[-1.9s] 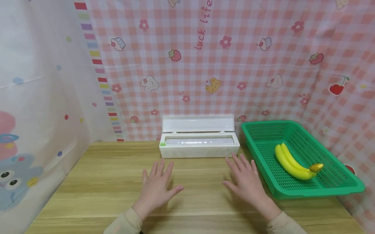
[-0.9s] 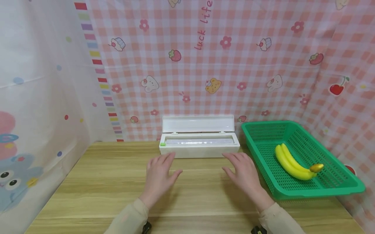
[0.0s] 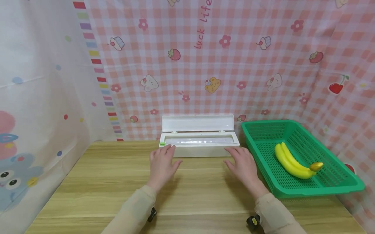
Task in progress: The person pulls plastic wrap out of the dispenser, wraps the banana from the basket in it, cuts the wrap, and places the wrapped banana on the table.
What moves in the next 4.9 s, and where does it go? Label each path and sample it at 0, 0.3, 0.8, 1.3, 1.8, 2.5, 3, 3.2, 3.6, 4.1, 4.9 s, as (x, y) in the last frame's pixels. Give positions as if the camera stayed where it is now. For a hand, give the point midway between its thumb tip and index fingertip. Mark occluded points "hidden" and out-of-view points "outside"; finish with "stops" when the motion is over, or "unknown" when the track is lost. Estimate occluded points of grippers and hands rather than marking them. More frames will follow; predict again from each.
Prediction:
left hand: (178, 151) (176, 148) (175, 142) (174, 140) (172, 138) stops
right hand: (223, 152) (223, 149) (223, 140) stops

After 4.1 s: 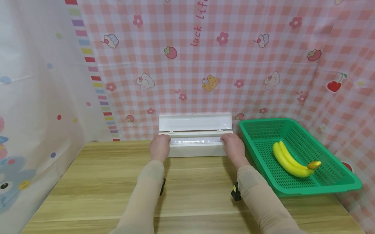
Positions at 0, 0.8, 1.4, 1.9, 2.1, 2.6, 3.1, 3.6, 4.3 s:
clear plastic wrap: (196, 140) (196, 139) (197, 137) (196, 136) (196, 135) (196, 133) (197, 132) (196, 130) (196, 128)
left hand: (169, 140) (168, 138) (166, 136) (166, 133) (165, 132) (164, 130) (164, 128) (163, 124) (162, 120)
right hand: (220, 139) (222, 137) (222, 133) (223, 130) (222, 129) (223, 126) (224, 123) (226, 120) (227, 117)

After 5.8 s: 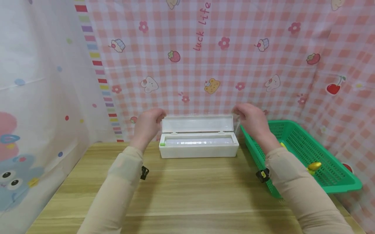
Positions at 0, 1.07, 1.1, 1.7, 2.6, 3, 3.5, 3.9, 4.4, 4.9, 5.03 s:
clear plastic wrap: (199, 127) (199, 125) (199, 125) (200, 124) (200, 121) stops
left hand: (164, 117) (163, 112) (163, 112) (162, 110) (160, 107) (160, 105) stops
right hand: (233, 112) (236, 108) (237, 108) (239, 105) (242, 101) (244, 99) (245, 98) (246, 96) (250, 95) stops

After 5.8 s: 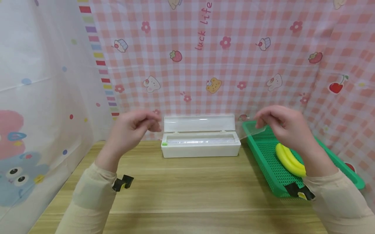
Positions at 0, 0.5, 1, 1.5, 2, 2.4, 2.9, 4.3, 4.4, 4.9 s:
clear plastic wrap: (204, 129) (204, 141) (204, 151) (205, 160) (205, 168) (204, 172) (204, 178) (203, 182) stops
left hand: (159, 122) (158, 136) (158, 150) (159, 165) (161, 180) (163, 190) (166, 200) (167, 210) (167, 211) (170, 216)
right hand: (255, 119) (254, 131) (253, 147) (252, 162) (251, 177) (248, 189) (245, 198) (241, 214) (240, 215) (242, 221)

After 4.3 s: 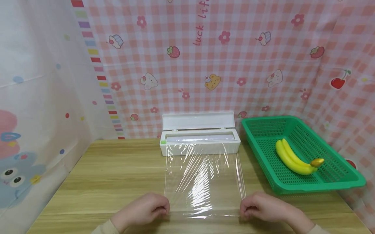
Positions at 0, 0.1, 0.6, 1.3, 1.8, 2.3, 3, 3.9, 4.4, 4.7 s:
clear plastic wrap: (203, 181) (203, 181) (203, 183) (204, 187) stops
left hand: (166, 210) (166, 211) (169, 215) (169, 203) (172, 191) (174, 187) (175, 192) stops
right hand: (241, 213) (240, 214) (242, 220) (243, 222) (241, 212) (238, 193) (236, 185) (248, 172) (259, 166) (266, 164)

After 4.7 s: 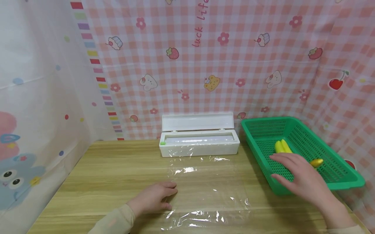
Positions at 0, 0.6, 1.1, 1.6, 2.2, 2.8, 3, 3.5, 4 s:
yellow banana bunch: (286, 151) (286, 151) (286, 151) (286, 151) (286, 151) (286, 151) (286, 151) (286, 151) (293, 162)
right hand: (265, 165) (278, 163) (289, 160) (296, 158) (299, 158) (302, 161) (302, 161) stops

